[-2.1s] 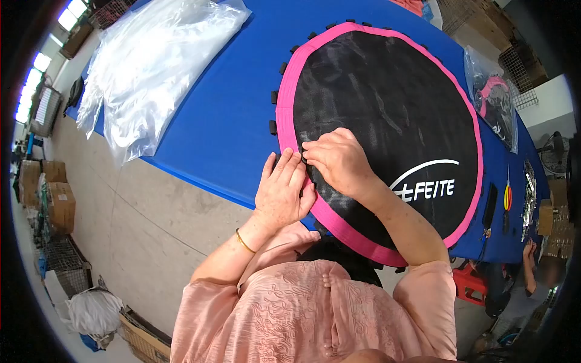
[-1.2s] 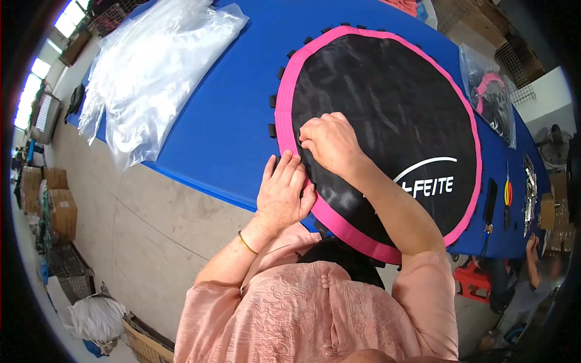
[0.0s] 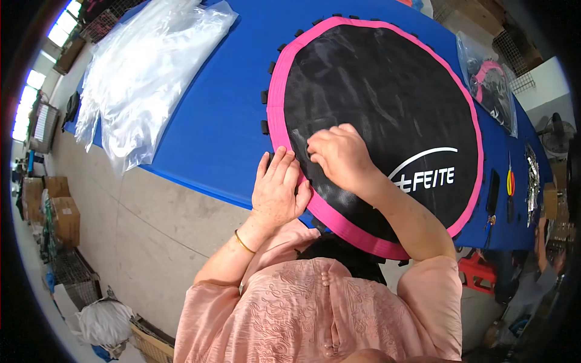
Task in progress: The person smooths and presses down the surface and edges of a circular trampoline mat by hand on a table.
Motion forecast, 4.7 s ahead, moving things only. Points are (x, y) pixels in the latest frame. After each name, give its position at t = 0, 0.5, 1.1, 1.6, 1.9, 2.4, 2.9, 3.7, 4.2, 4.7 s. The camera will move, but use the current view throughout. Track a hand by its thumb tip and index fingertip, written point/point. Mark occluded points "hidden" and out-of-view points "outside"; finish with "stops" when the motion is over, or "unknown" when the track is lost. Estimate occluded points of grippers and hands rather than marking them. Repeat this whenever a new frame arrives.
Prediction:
small black wad: (310, 153) (305, 158) (300, 160) (295, 152) (293, 148) (292, 142) (292, 137) hidden hidden hidden
right hand: (315, 155)/(314, 150) (313, 159)/(308, 154) (310, 161)/(304, 156) (302, 153)/(298, 147) (301, 148)/(296, 143) (300, 142)/(295, 138) (299, 138)/(295, 133) (315, 148)/(312, 150) (330, 182)/(328, 183) (320, 184)/(322, 186)

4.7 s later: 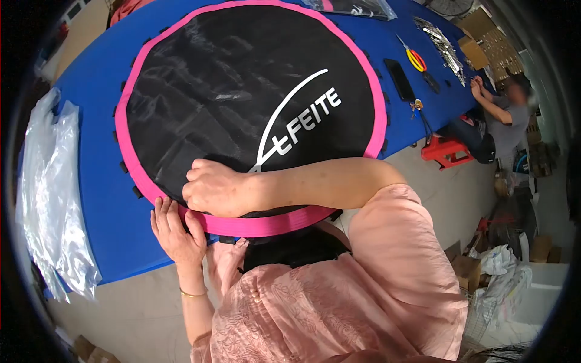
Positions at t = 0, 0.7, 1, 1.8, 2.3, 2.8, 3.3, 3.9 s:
round black trampoline mat with pink edge: (251, 111) (246, 108) (245, 90) (248, 98) (251, 99) (247, 99) (241, 100) (238, 104)
small black wad: hidden hidden hidden hidden hidden hidden (176, 198) (169, 159)
left hand: (187, 212)/(174, 201) (182, 208)/(171, 201) (169, 192)/(163, 190) (158, 184)/(146, 169) (159, 182)/(148, 169) (157, 181)/(145, 168) (152, 184)/(142, 167) (152, 183)/(141, 165)
right hand: (205, 205)/(209, 204) (207, 200)/(196, 199) (205, 202)/(194, 202) (202, 202)/(192, 203) (201, 199)/(190, 201) (203, 198)/(192, 201) (187, 195)/(180, 196) (175, 156)/(168, 153)

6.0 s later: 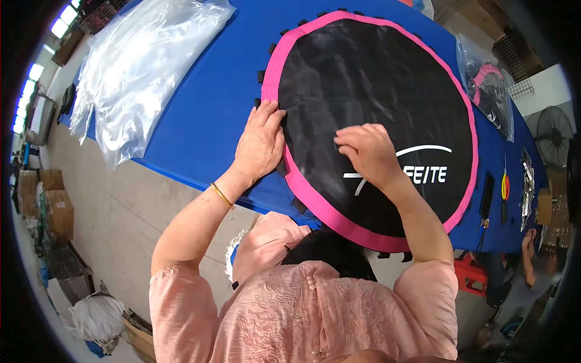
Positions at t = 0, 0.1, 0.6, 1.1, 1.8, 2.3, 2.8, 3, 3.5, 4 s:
small black wad: (337, 145) (337, 155) (325, 144) (289, 113) (364, 115) (345, 122) hidden hidden hidden (355, 212)
right hand: (344, 148)/(342, 142) (344, 156)/(342, 150) (330, 146)/(328, 139) (296, 116)/(292, 111) (367, 119)/(368, 113) (350, 124)/(349, 119) (348, 169)/(349, 166) (351, 182)/(353, 179) (347, 187)/(355, 185) (353, 203)/(362, 201)

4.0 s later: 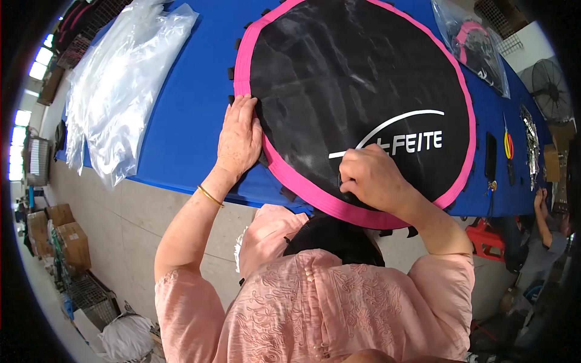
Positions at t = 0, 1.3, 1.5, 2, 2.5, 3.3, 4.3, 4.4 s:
right hand: (342, 183)/(351, 179) (294, 137)/(278, 118) (323, 119)/(313, 101) (374, 98)/(359, 79) (340, 98)/(330, 80) (370, 76)/(362, 64) (365, 94)/(353, 74) (366, 103)/(353, 81)

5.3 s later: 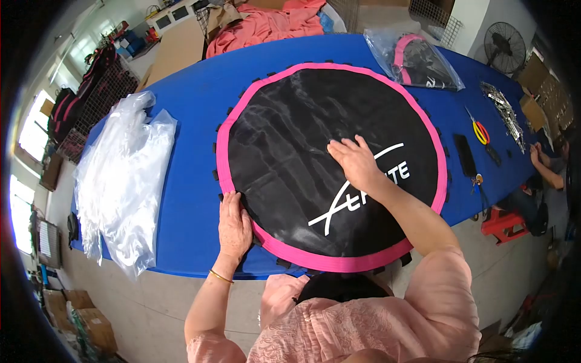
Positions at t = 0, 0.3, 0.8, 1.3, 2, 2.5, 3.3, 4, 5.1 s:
right hand: (344, 161)/(329, 147) (333, 164)/(322, 149) (347, 144)/(337, 129) (317, 155)/(304, 144) (341, 165)/(327, 152) (331, 178)/(316, 165) (324, 181)/(309, 166) (342, 250)/(325, 239) (376, 210)/(374, 197)

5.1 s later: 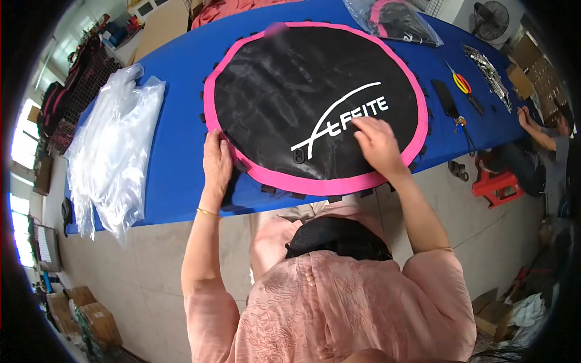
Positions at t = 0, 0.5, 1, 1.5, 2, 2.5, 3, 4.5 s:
round black trampoline mat with pink edge: (314, 102) (313, 95) (319, 91) stops
small black wad: (299, 156) (298, 153) (297, 151) (295, 148) (312, 158) (311, 158) (297, 155) hidden
left hand: (227, 141)/(224, 128) (300, 167)/(290, 145) (292, 140)/(284, 121) (307, 174)/(301, 151) (319, 187)/(318, 161) (317, 185)/(316, 162) (305, 182)/(302, 158) (322, 177)/(318, 155)
right hand: (359, 133)/(356, 121) (377, 130)/(381, 116) (378, 130)/(383, 117) (378, 129)/(381, 118) (371, 127)/(377, 111) (366, 117)/(370, 102) stops

